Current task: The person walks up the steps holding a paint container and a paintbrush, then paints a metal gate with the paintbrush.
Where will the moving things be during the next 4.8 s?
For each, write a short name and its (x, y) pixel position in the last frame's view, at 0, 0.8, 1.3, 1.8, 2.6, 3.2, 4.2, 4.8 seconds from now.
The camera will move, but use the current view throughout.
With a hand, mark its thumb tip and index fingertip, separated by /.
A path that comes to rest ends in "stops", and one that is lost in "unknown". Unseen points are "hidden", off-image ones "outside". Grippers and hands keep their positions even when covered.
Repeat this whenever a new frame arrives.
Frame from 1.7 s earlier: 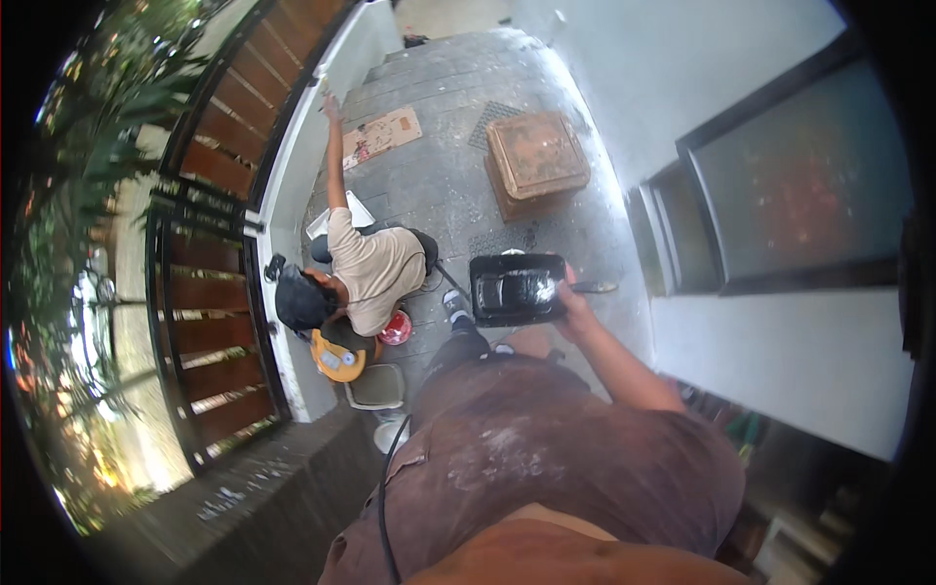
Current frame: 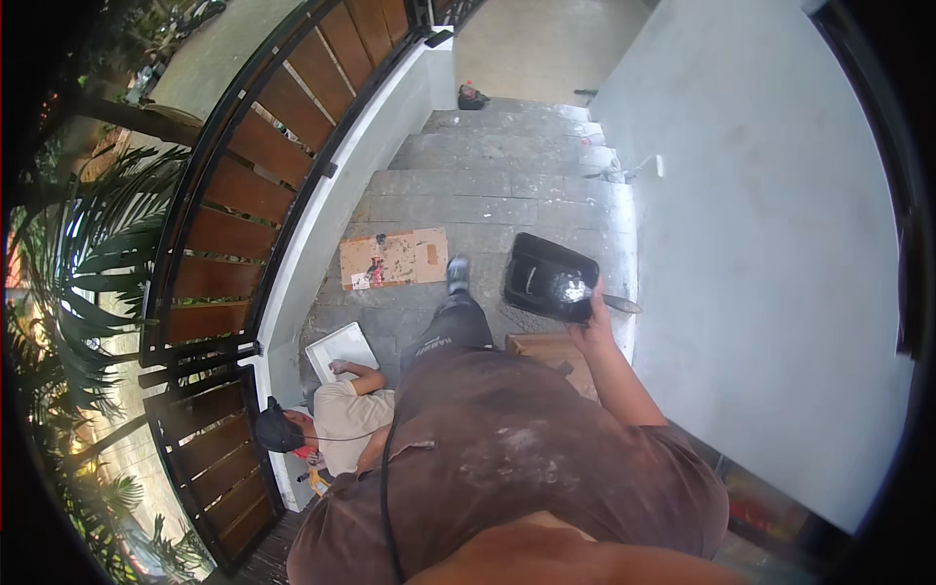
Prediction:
black rectangular paint container: (551, 278) (603, 129) (636, 58) (595, 29) (584, 23) (578, 13) (544, 4) outside
paint-stained paintbrush: (597, 295) (633, 149) (661, 69) (617, 38) (603, 29) (594, 18) (557, 4) outside
left hand: (380, 419)/(385, 422) (399, 99)/(399, 106) (436, 192)/(434, 205) (450, 101)/(446, 108) (459, 94)/(455, 102) outside outside outside
right hand: (596, 290)/(584, 271) (639, 138)/(629, 135) (664, 61)/(655, 63) (622, 31)/(607, 32) (606, 24)/(597, 24) (594, 12)/(591, 14) (555, 1)/(553, 1) outside

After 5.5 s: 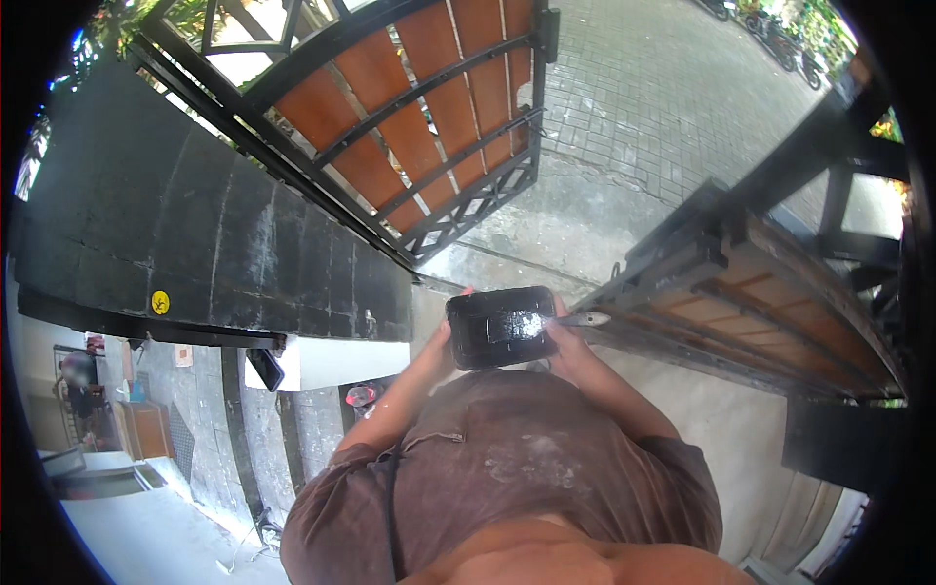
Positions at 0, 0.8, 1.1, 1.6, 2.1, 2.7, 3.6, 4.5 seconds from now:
black rectangular paint container: (502, 326) (391, 192) (359, 168) (349, 160) (340, 159) (323, 152) (295, 147) (288, 148)
paint-stained paintbrush: (553, 320) (419, 159) (380, 129) (365, 112) (351, 116) (353, 105) (304, 106) (295, 82)
left hand: (441, 316)/(467, 289) (342, 199)/(369, 189) (318, 179)/(339, 164) (311, 172)/(329, 159) (305, 172)/(323, 157) (282, 169)/(304, 153) (246, 167)/(273, 149) (242, 167)/(267, 148)
right hand: (547, 321)/(535, 291) (425, 157)/(424, 149) (382, 129)/(383, 121) (366, 118)/(363, 109) (352, 122)/(349, 111) (361, 108)/(365, 96) (310, 116)/(307, 101) (302, 79)/(307, 70)

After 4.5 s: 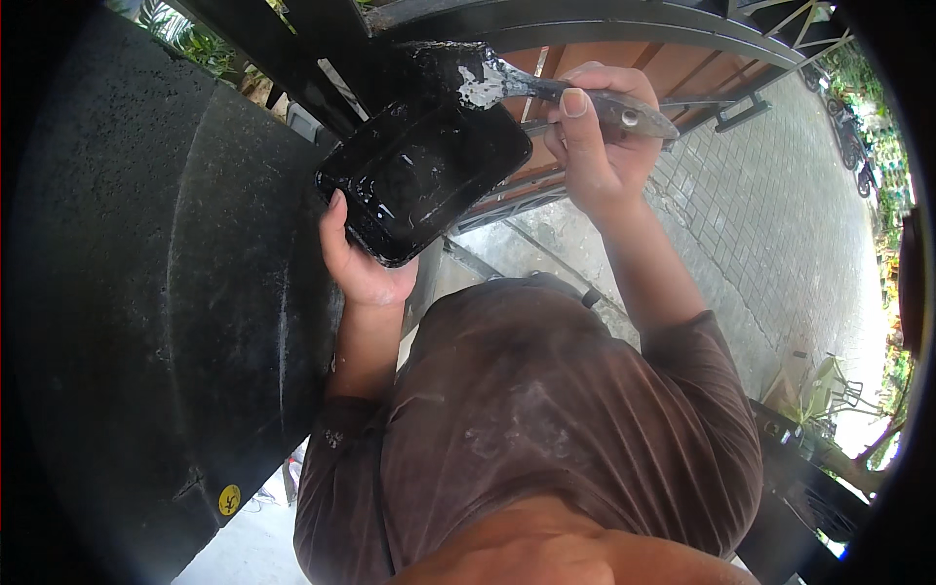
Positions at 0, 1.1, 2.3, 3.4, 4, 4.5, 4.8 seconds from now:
black rectangular paint container: (423, 174) (430, 242) (431, 255) (449, 246) (456, 244) (460, 240) (487, 229)
paint-stained paintbrush: (532, 88) (519, 73) (574, 89) (654, 80) (548, 89) (672, 84) (708, 92)
left hand: (320, 192)/(369, 145) (357, 263)/(389, 225) (364, 270)/(397, 239) (375, 258)/(415, 225) (376, 250)/(418, 219) (381, 250)/(422, 220) (409, 236)/(449, 206)
right hand: (562, 101)/(575, 84) (540, 92)/(552, 74) (581, 103)/(596, 96) (657, 98)/(670, 94) (553, 109)/(572, 99) (671, 100)/(682, 99) (710, 109)/(718, 108)

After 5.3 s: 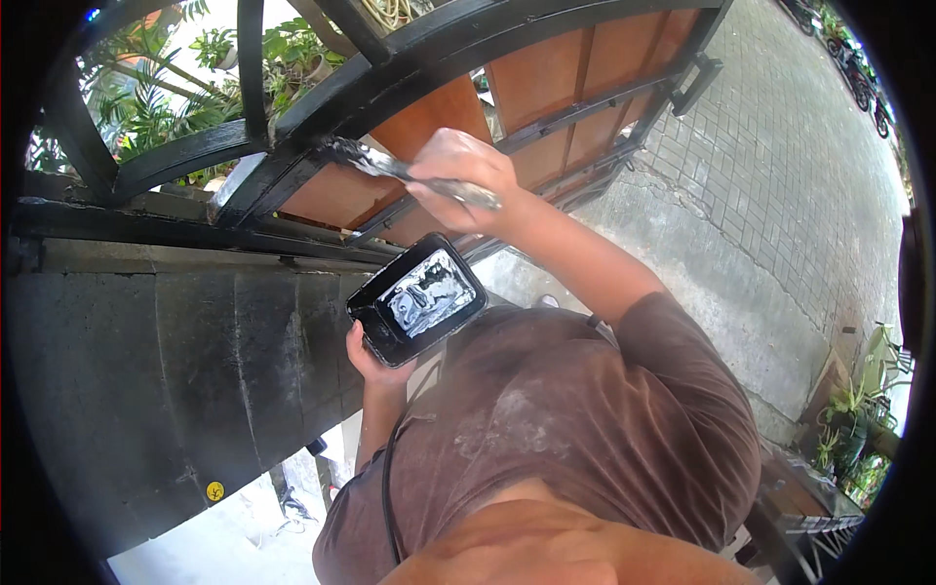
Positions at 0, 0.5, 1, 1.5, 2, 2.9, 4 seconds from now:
black rectangular paint container: (417, 298) (442, 295) (451, 292) (455, 289) (415, 307) (416, 315) (534, 226)
paint-stained paintbrush: (404, 171) (542, 86) (661, 66) (567, 77) (501, 94) (554, 66) (669, 81)
left hand: (349, 320)/(382, 282) (379, 318)/(407, 280) (386, 316)/(416, 277) (387, 309)/(419, 271) (349, 326)/(381, 287) (351, 334)/(380, 299) (467, 225)/(493, 207)
right hand: (411, 188)/(418, 173) (542, 97)/(558, 89) (659, 85)/(669, 78) (552, 103)/(573, 78) (483, 118)/(498, 98) (559, 78)/(565, 50) (680, 95)/(681, 74)

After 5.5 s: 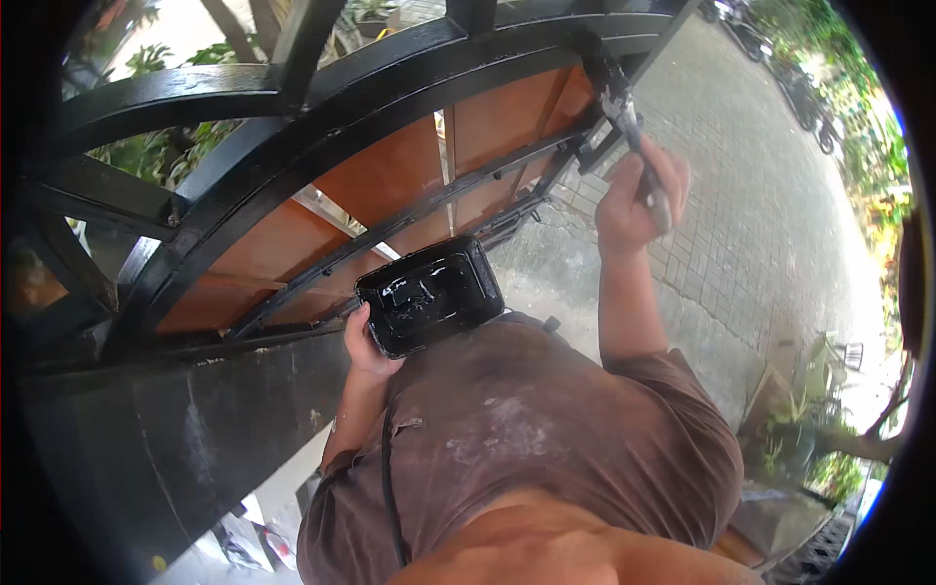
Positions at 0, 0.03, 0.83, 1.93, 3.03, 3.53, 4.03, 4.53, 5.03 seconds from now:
black rectangular paint container: (430, 295) (436, 293) (519, 238) (537, 233) (488, 231) (472, 218) (470, 195) (489, 208) (470, 263)
paint-stained paintbrush: (632, 132) (628, 129) (587, 214) (621, 208) (603, 207) (621, 150) (637, 114) (619, 98) (652, 69)
left hand: (360, 301)/(395, 274) (367, 300)/(401, 273) (457, 263)/(478, 227) (482, 254)/(501, 225) (416, 255)/(447, 219) (373, 242)/(416, 193) (360, 222)/(410, 166) (390, 231)/(432, 184) (392, 285)/(437, 241)
right hand: (636, 146)/(648, 136) (631, 150)/(644, 140) (601, 215)/(591, 198) (628, 214)/(629, 198) (611, 213)/(617, 200) (661, 167)/(655, 142) (679, 139)/(672, 116) (660, 117)/(651, 95) (675, 83)/(669, 71)

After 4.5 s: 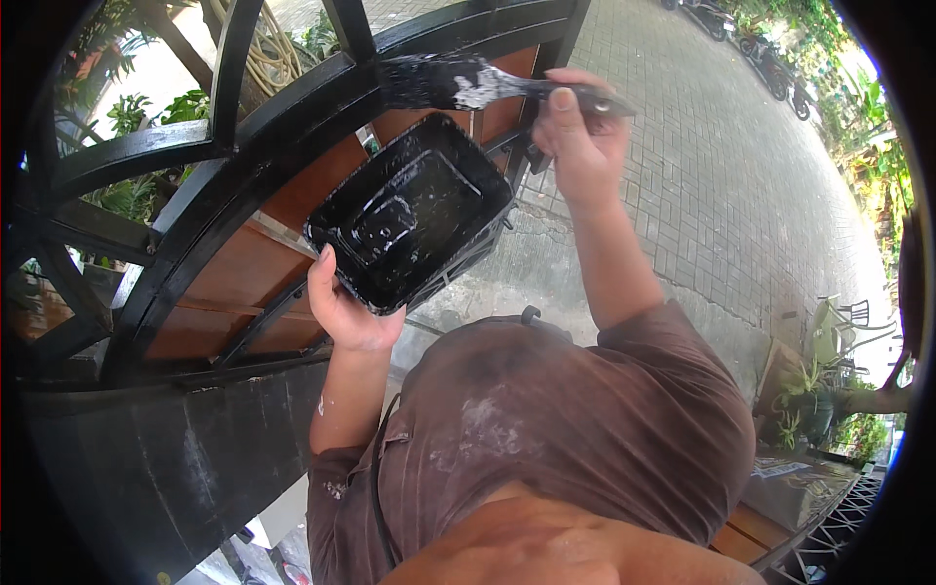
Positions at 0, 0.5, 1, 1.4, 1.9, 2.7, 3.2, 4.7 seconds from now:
black rectangular paint container: (409, 214) (412, 270) (452, 278) (455, 284) (443, 263) (432, 251) stops
paint-stained paintbrush: (510, 86) (558, 52) (589, 64) (493, 64) (608, 43) (549, 76) (515, 77) (537, 83)
left hand: (322, 246)/(356, 200) (338, 296)/(380, 253) (392, 319)/(413, 275) (405, 328)/(420, 283) (389, 302)/(412, 258) (374, 281)/(395, 245) (377, 274)/(401, 240) (382, 279)/(405, 243)
right hand: (553, 93)/(546, 75) (582, 60)/(578, 50) (607, 78)/(608, 64) (502, 72)/(509, 58) (621, 55)/(625, 48) (544, 95)/(562, 82) (526, 95)/(537, 77) (543, 106)/(553, 88)

